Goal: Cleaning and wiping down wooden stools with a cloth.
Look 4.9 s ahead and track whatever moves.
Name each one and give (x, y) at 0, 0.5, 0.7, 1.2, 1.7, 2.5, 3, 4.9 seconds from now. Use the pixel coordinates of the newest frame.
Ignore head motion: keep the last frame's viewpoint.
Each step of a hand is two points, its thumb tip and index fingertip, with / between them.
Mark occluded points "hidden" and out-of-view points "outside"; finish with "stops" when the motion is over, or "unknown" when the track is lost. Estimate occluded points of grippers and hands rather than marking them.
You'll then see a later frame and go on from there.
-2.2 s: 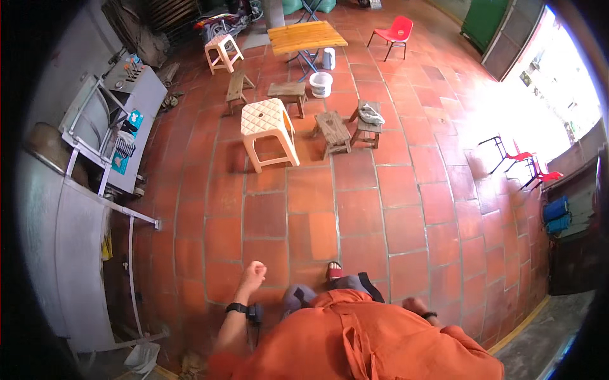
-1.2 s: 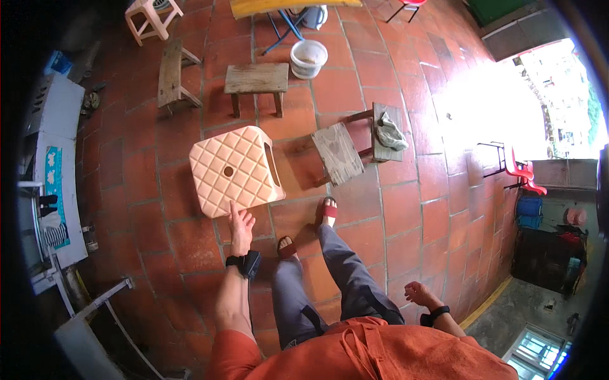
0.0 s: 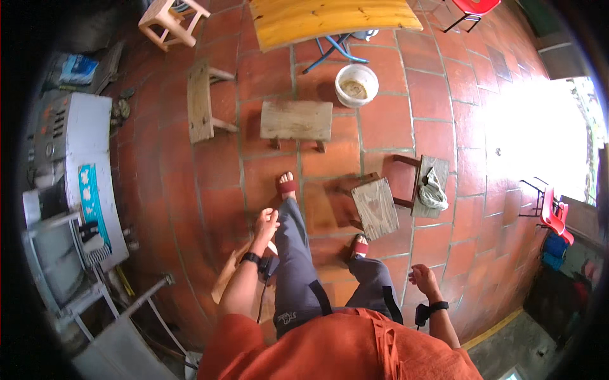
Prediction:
wide low wooden stool: (296, 122) (296, 122) (296, 122) (276, 87) (276, 76) stops
long narrow wooden stool: (203, 101) (203, 101) (203, 101) (203, 101) (233, 156) (249, 161) (306, 197) (306, 197)
small brown wooden stool: (374, 208) (374, 208) (374, 208) (374, 208) (374, 208) (374, 208) (373, 208) (355, 182)
left hand: (275, 212)/(272, 210) (220, 167)/(218, 172) (198, 148)/(195, 157) (199, 143)/(202, 145) (242, 219)/(240, 213) (240, 186)/(246, 180) (274, 160)/(276, 157) (354, 168)/(365, 148)
right hand: (414, 268)/(411, 269) (332, 157)/(335, 144) (310, 113)/(312, 98) (294, 74)/(301, 69) (341, 169)/(341, 161) (359, 264)/(358, 265) (387, 229)/(378, 232) (360, 213)/(364, 220)

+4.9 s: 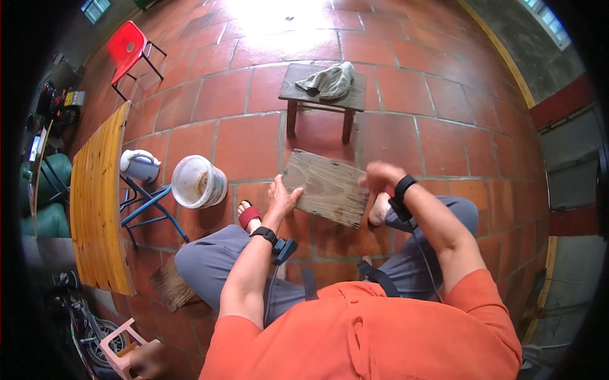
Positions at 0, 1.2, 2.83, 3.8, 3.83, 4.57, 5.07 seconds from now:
small brown wooden stool: (325, 187) (339, 186) (339, 184) (306, 182) stops
grey-white cloth: (329, 81) (300, 175) (340, 176) (338, 168) (337, 173) (340, 176) (343, 176)
left hand: (305, 187)/(280, 171) (290, 181)/(292, 183) (300, 175)/(300, 185) (319, 192)/(306, 169) stops
right hand: (369, 181)/(378, 177) (303, 183)/(296, 168) (352, 179)/(348, 168) (349, 176)/(352, 164) (347, 183)/(351, 169) (353, 184)/(354, 179) (352, 188)/(355, 182)

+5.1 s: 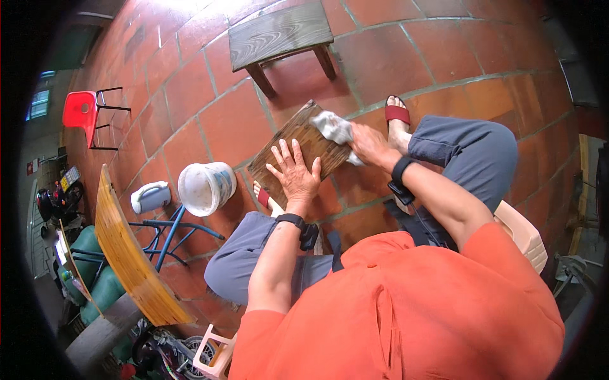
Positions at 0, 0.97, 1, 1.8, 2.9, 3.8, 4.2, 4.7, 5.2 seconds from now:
grey-white cloth: (334, 129) (327, 142) (327, 144) (334, 126) (317, 212) (321, 150) (328, 142) (298, 174) (336, 131)
left hand: (317, 161)/(293, 141) (310, 156)/(309, 154) (309, 156)/(308, 153) (348, 159)/(348, 142) (221, 216)/(244, 199) (281, 172)/(260, 177) (283, 171)/(262, 176) (275, 173)/(264, 173) (274, 167)/(262, 169)
right hand: (350, 138)/(351, 129) (333, 137)/(349, 105) (330, 142)/(345, 108) (342, 139)/(322, 84) (377, 158)/(341, 144) (283, 153)/(275, 145) (347, 135)/(339, 125) (317, 165)/(310, 156) (346, 120)/(355, 108)

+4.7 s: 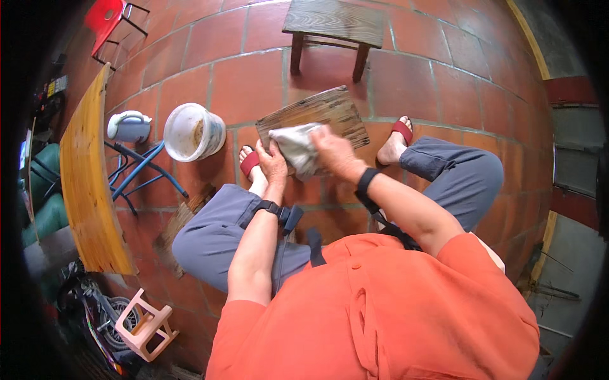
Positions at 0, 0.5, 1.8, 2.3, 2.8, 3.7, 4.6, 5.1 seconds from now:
small brown wooden stool: (314, 128) (307, 131) (315, 129) (320, 129) (322, 117) (330, 138) stops
grey-white cloth: (299, 148) (346, 124) (341, 86) (360, 116) (366, 106) (390, 96) (374, 108) (376, 102)
left hand: (273, 140)/(259, 138) (276, 134)/(261, 133) (310, 129)/(290, 103) (332, 105)/(307, 105) (344, 153)/(329, 139) (310, 132)/(300, 134) (296, 127)/(290, 138) (296, 128)/(294, 141)
right hand: (321, 146)/(317, 135) (360, 118)/(370, 110) (347, 98)/(352, 89) (370, 112)/(367, 115) (376, 104)/(373, 102) (393, 97)/(407, 89) (374, 118)/(382, 103) (377, 115)/(385, 101)

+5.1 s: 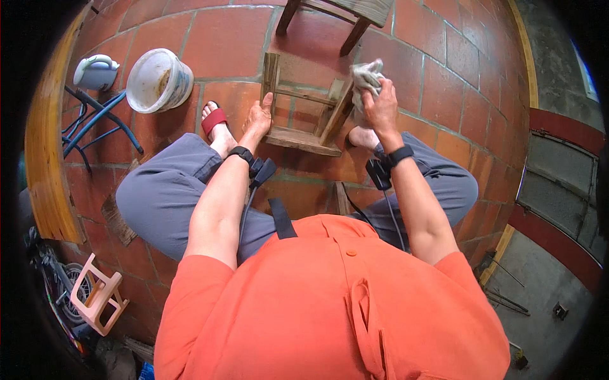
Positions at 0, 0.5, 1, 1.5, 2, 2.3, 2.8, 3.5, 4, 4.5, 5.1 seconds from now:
grey-white cloth: (365, 84) (381, 88) (380, 122) (345, 108) (347, 99) (322, 138) (323, 136) (297, 117) (274, 80) (275, 111) (268, 129)
left hand: (271, 94)/(266, 108) (271, 95)/(265, 106) (265, 95)/(257, 103) (267, 95)/(263, 107) (270, 95)/(264, 108) (267, 95)/(261, 108) (268, 95)/(261, 104) (296, 108)/(293, 96) (268, 102)/(279, 83) (259, 124)/(270, 102) (259, 136)/(266, 128)
right hand: (363, 98)/(375, 85) (393, 88)/(390, 85) (410, 110)/(381, 99) (347, 101)/(362, 98) (355, 94)/(369, 90) (332, 143)/(342, 133) (333, 146)/(343, 136) (305, 110)/(308, 102) (336, 100)/(357, 101) stops

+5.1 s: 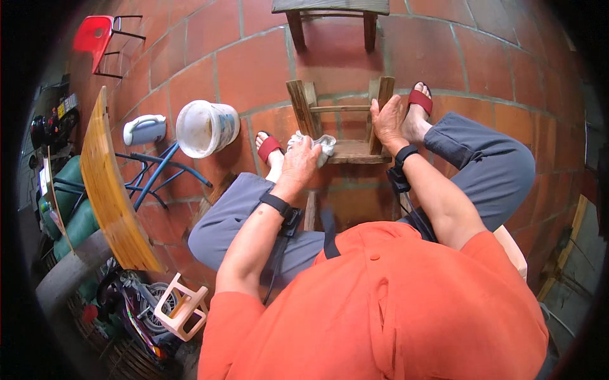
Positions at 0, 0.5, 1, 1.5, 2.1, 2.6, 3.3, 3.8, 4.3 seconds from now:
small brown wooden stool: (343, 124) (340, 123) (341, 123) (341, 124) (346, 129) (346, 129) (347, 122) (323, 115) (326, 115)
grey-white cloth: (314, 147) (306, 130) (295, 100) (302, 102) (296, 133) (344, 161) (393, 124) (372, 114) (397, 117)
left hand: (308, 156)/(312, 147) (300, 142)/(306, 128) (290, 124)/(295, 106) (291, 116)/(297, 101) (293, 139)/(292, 129) (319, 147)/(320, 143) (327, 138)/(308, 131) (327, 131)/(306, 131) (332, 127)/(325, 137)
right hand: (374, 101)/(391, 97) (371, 101)/(389, 96) (368, 101)/(387, 95) (368, 100)/(387, 95) (380, 95)/(398, 87) (345, 163)/(341, 141) (395, 130)/(400, 108) (372, 134)/(374, 118) (394, 125)/(395, 114)

